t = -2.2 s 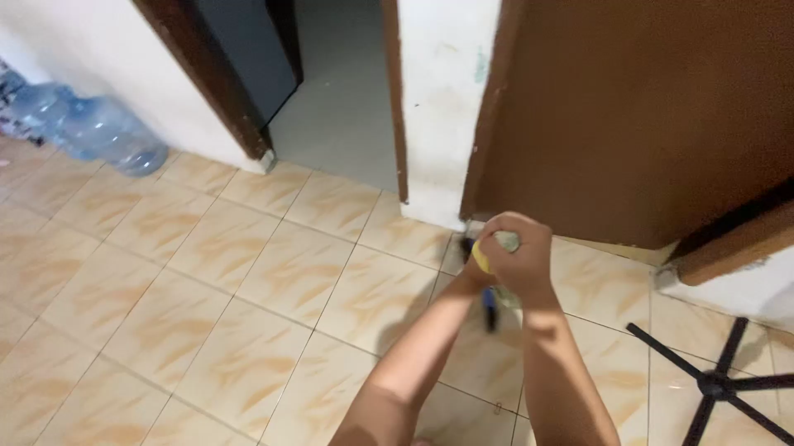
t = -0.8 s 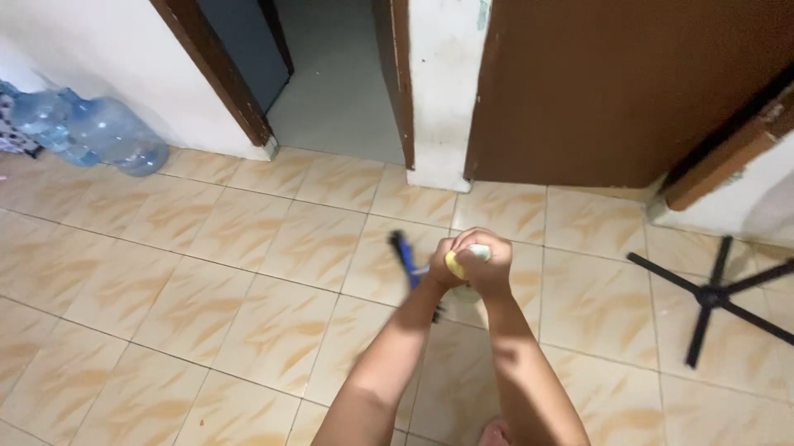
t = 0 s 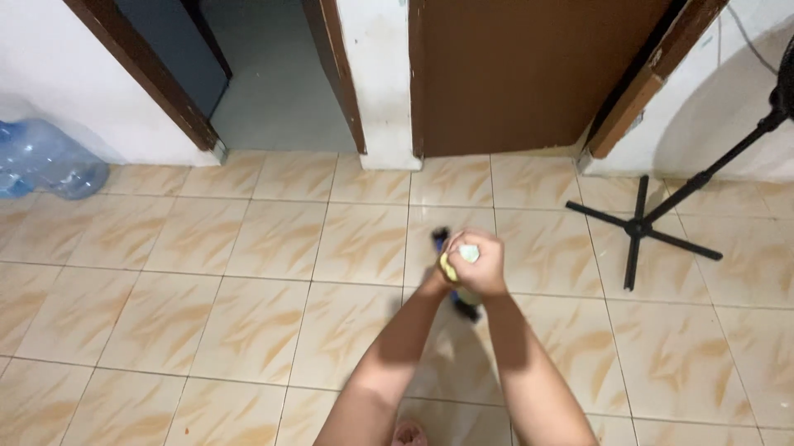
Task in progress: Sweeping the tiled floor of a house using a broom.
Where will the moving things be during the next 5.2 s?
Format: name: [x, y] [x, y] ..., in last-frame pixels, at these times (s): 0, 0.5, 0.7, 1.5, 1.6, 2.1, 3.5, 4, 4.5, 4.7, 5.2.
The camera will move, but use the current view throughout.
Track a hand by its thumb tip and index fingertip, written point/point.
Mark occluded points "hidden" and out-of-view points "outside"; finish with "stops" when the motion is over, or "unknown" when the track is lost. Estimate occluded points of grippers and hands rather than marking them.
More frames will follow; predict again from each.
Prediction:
broom with blue head and black bristles: [457, 295] [484, 307] [484, 419] outside outside outside outside outside outside outside outside
left hand: [472, 268]/[471, 235] [509, 319]/[510, 309] [491, 334]/[489, 321] outside/[510, 432] [519, 444]/[520, 415] outside/[460, 440] outside outside outside outside outside
right hand: [453, 250]/[453, 252] [483, 346]/[482, 348] [457, 378]/[456, 379] outside outside outside outside outside outside outside outside

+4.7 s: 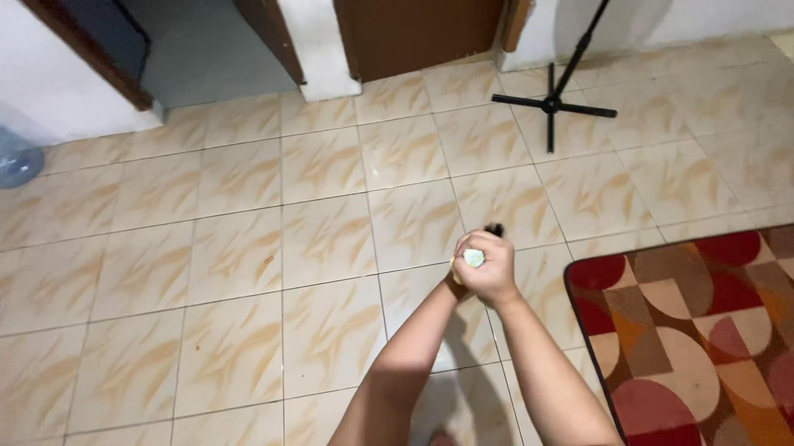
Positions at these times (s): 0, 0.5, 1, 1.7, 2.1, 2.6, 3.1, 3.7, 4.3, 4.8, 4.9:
broom with blue head and black bristles: [476, 256] [348, 283] [378, 288] [437, 320] [328, 327] [343, 347] [440, 293] [282, 332] [436, 318] [430, 377] [386, 373]
left hand: [487, 246]/[486, 244] [416, 270]/[412, 257] [466, 268]/[461, 254] [471, 286]/[469, 259] [415, 299]/[410, 285] [452, 307]/[443, 288] [464, 278]/[471, 268] [384, 313]/[376, 296] [452, 307]/[449, 284] [446, 326]/[444, 292] [433, 336]/[429, 295]
right hand: [459, 255]/[461, 254] [391, 258]/[391, 261] [436, 268]/[431, 268] [430, 276]/[430, 278] [390, 294]/[386, 297] [432, 306]/[425, 306] [420, 309]/[422, 306] [363, 311]/[360, 313] [405, 334]/[404, 332] [395, 326]/[394, 325] [391, 330]/[388, 330]

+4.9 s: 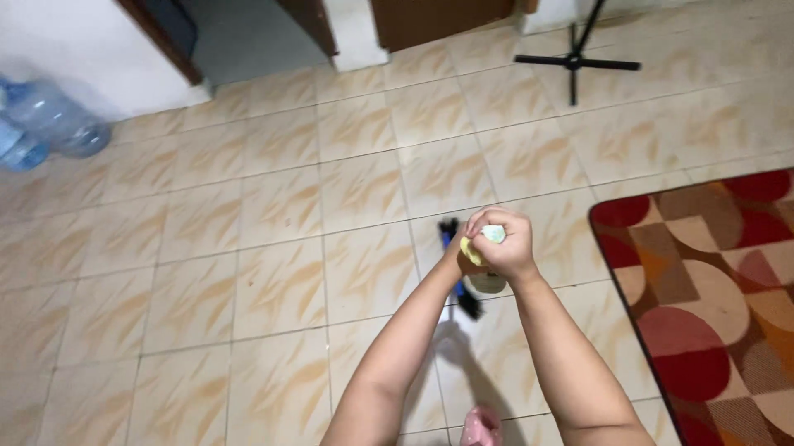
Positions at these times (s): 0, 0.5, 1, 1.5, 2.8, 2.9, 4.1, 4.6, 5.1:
broom with blue head and black bristles: [460, 287] [355, 272] [568, 292] [484, 305] [555, 345] [548, 351] [328, 304] [356, 239] [307, 183]
left hand: [500, 265]/[499, 226] [468, 264]/[460, 244] [579, 292]/[577, 277] [538, 312]/[537, 279] [571, 355]/[571, 335] [569, 346]/[570, 330] [430, 292]/[420, 276] [419, 233]/[416, 220] [384, 162]/[378, 155]
right hand: [478, 236]/[475, 236] [463, 249]/[461, 246] [564, 296]/[565, 296] [522, 298]/[519, 298] [546, 359]/[549, 356] [539, 370]/[541, 366] [405, 295]/[401, 295] [395, 210]/[394, 211] [351, 141]/[348, 142]

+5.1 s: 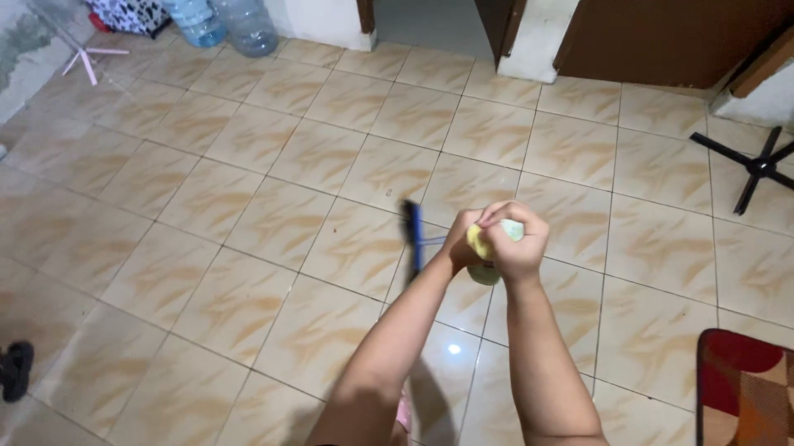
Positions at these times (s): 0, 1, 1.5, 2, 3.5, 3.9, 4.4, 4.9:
broom with blue head and black bristles: [418, 242] [408, 106] [420, 94] [421, 44] outside outside outside outside
left hand: [507, 241]/[501, 228] [485, 123]/[479, 121] [480, 111]/[483, 104] [494, 59]/[492, 51] [493, 5]/outside outside outside outside
right hand: [491, 224]/[487, 225] [469, 96]/[466, 92] [470, 74]/[468, 73] [486, 26]/[485, 23] outside outside outside outside

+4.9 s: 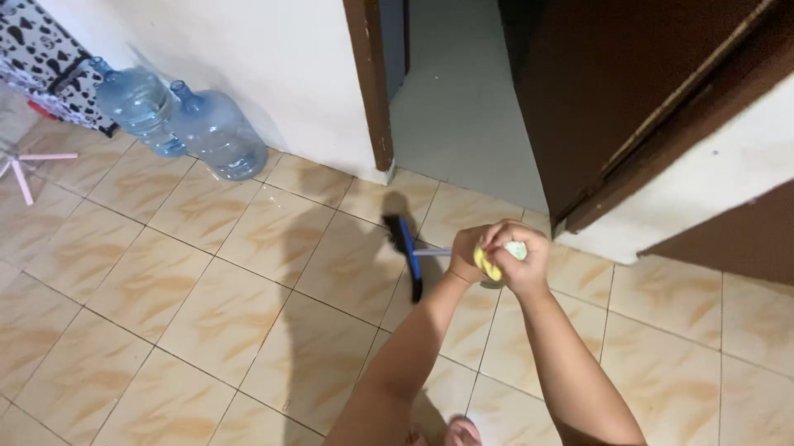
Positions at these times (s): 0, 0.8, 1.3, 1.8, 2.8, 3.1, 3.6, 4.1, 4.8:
broom with blue head and black bristles: [413, 253] [380, 233] [374, 249] [344, 169] [279, 146] [242, 134] [232, 161] [253, 177] [282, 205]
left hand: [511, 254]/[505, 238] [468, 202]/[456, 190] [436, 218]/[428, 206] [398, 168]/[392, 162] [328, 133]/[325, 131] [297, 119]/[290, 116] [303, 141]/[295, 135] [303, 174]/[305, 165] [337, 196]/[325, 184]
right hand: [492, 248]/[493, 249] [458, 197]/[457, 196] [413, 207]/[411, 205] [366, 169]/[368, 169] [293, 129]/[294, 129] [266, 112]/[265, 112] [260, 124]/[257, 124] [257, 167]/[259, 166] [287, 193]/[287, 195]

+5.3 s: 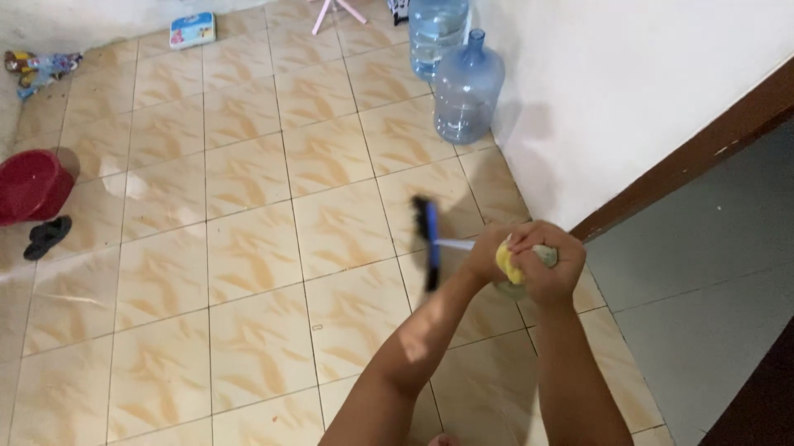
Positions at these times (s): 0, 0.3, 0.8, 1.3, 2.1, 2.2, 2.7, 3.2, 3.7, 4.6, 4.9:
broom with blue head and black bristles: [434, 243] [463, 206] [425, 138] [465, 93] [385, 55] [367, 49] outside outside outside [324, 37] [299, 8]
left hand: [532, 268]/[532, 241] [504, 218]/[507, 211] [513, 155]/[510, 135] [514, 110]/[511, 98] [432, 70]/[431, 62] [422, 58]/[419, 53] [408, 22]/[405, 9] outside outside outside [325, 14]/[314, 11]
right hand: [520, 255]/[519, 255] [476, 206]/[477, 209] [501, 127]/[500, 123] [497, 64]/[496, 64] [409, 19]/[407, 17] [400, 13]/[398, 13] outside outside outside outside outside

